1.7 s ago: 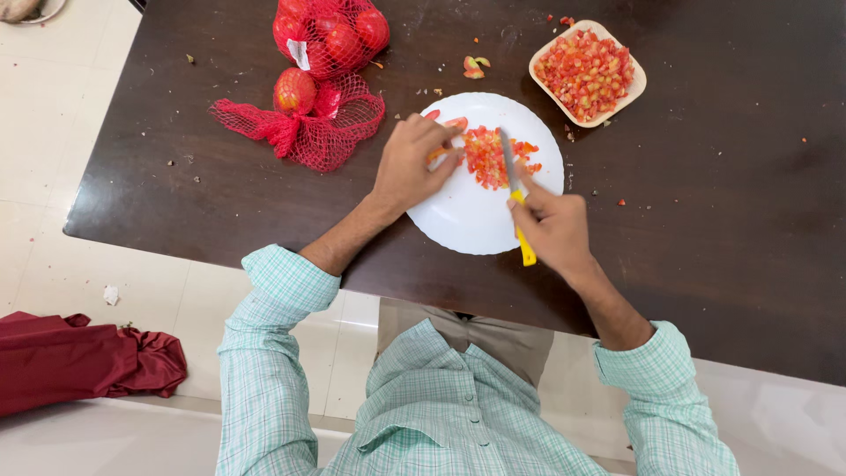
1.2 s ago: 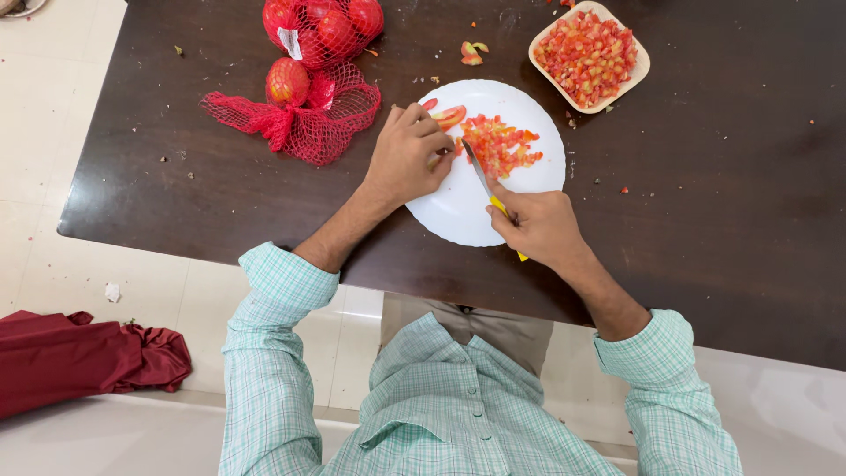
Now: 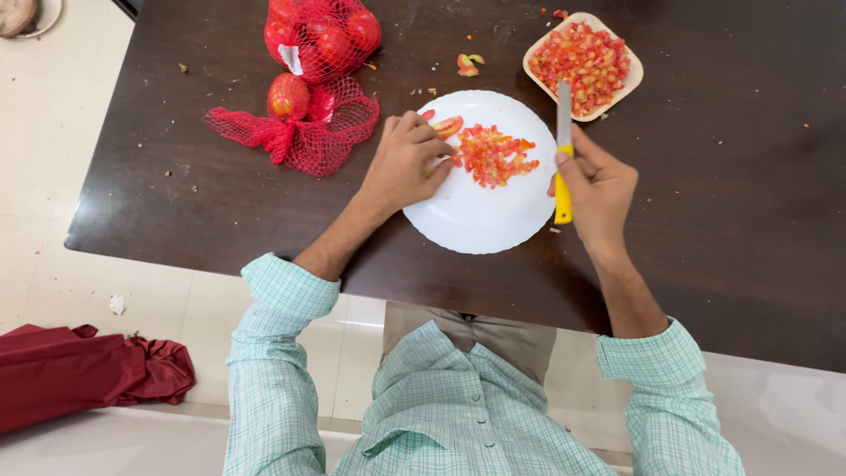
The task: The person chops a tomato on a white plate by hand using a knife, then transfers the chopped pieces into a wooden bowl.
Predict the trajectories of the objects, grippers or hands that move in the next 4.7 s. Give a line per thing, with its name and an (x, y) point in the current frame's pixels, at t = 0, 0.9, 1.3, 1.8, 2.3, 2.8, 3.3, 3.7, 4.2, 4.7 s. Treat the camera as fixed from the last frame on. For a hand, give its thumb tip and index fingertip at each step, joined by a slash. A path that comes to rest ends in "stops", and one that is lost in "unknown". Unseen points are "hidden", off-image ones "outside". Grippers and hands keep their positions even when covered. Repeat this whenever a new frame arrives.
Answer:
yellow-handled knife: (563, 151) (482, 206) (476, 210) (483, 207) (474, 215) (492, 212) (639, 116) (487, 209) (480, 220) (476, 217)
left hand: (447, 165)/(449, 154) (445, 171)/(449, 163) (443, 168)/(443, 159) (431, 168)/(433, 161) (435, 171)/(436, 165) (435, 171)/(435, 167) (434, 185)/(445, 170) stops
right hand: (561, 155)/(567, 125) (481, 220)/(473, 190) (477, 225)/(467, 194) (483, 221)/(473, 189) (472, 228)/(462, 197) (486, 229)/(478, 199) (628, 121)/(633, 95) (488, 226)/(480, 191) (482, 233)/(470, 201) (479, 232)/(470, 199)

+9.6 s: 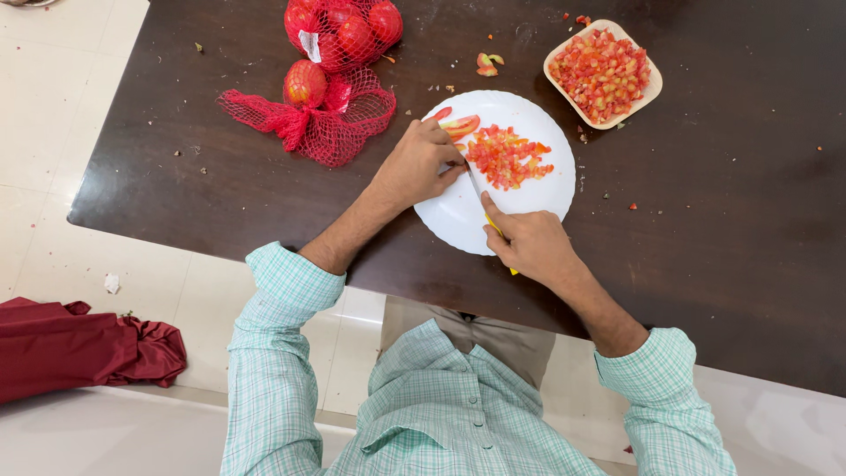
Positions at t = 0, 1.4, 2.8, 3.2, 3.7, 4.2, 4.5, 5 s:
left hand: (458, 171)/(460, 164) (453, 167)/(450, 166) (446, 166)/(446, 165) (446, 169)/(447, 166) (448, 170)/(448, 167) (447, 169)/(448, 167) (447, 159)/(458, 152) (443, 141)/(443, 138)

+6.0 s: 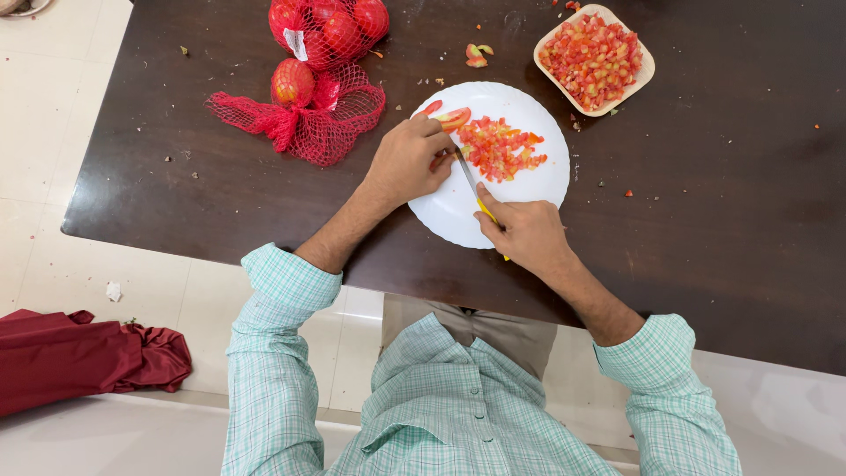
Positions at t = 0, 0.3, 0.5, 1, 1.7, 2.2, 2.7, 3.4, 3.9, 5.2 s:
right hand: (479, 217)/(477, 187) (478, 220)/(477, 187) (484, 223)/(478, 188) (486, 224)/(478, 190) (490, 230)/(481, 197) (484, 229)/(476, 194) (491, 236)/(480, 201) (480, 234)/(472, 198) (488, 227)/(482, 190) (488, 234)/(477, 196)

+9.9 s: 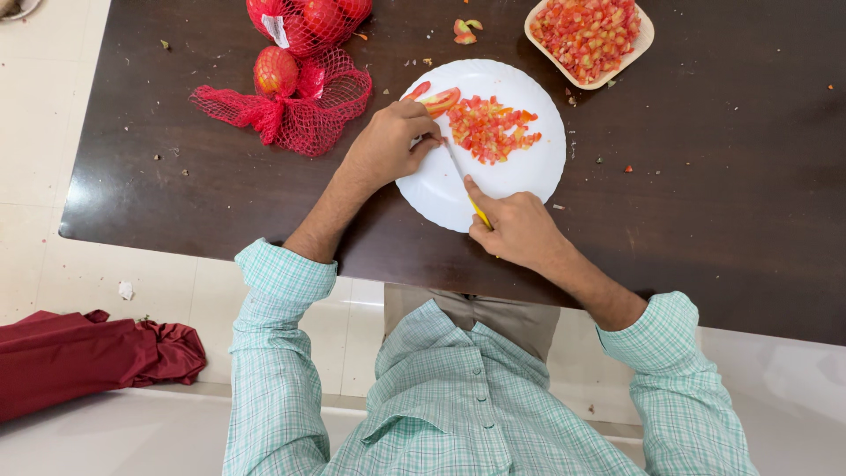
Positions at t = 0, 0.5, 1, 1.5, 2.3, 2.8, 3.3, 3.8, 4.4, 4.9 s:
yellow-handled knife: (471, 198) (466, 190) (473, 197) (465, 192) (460, 199) (485, 177) (484, 174) (486, 173) (485, 173) (483, 180)
curved tomato wedge: (442, 100) (442, 100) (442, 100) (442, 100) (442, 100) (436, 104) (438, 109) (434, 112) (429, 128) (441, 151)
left hand: (432, 145)/(436, 138) (431, 146)/(433, 139) (434, 145)/(431, 138) (429, 145)/(428, 138) (434, 138)/(435, 132) (413, 112)/(419, 86) (442, 118)/(450, 76) (438, 120)/(441, 79) (441, 128)/(435, 77) (430, 156)/(442, 128)
right hand: (475, 221)/(465, 180) (474, 216)/(463, 173) (479, 224)/(468, 184) (472, 220)/(461, 178) (472, 224)/(456, 186) (486, 204)/(483, 162) (487, 202)/(483, 158) (489, 200)/(485, 158) (489, 201)/(483, 159) (488, 209)/(479, 166)

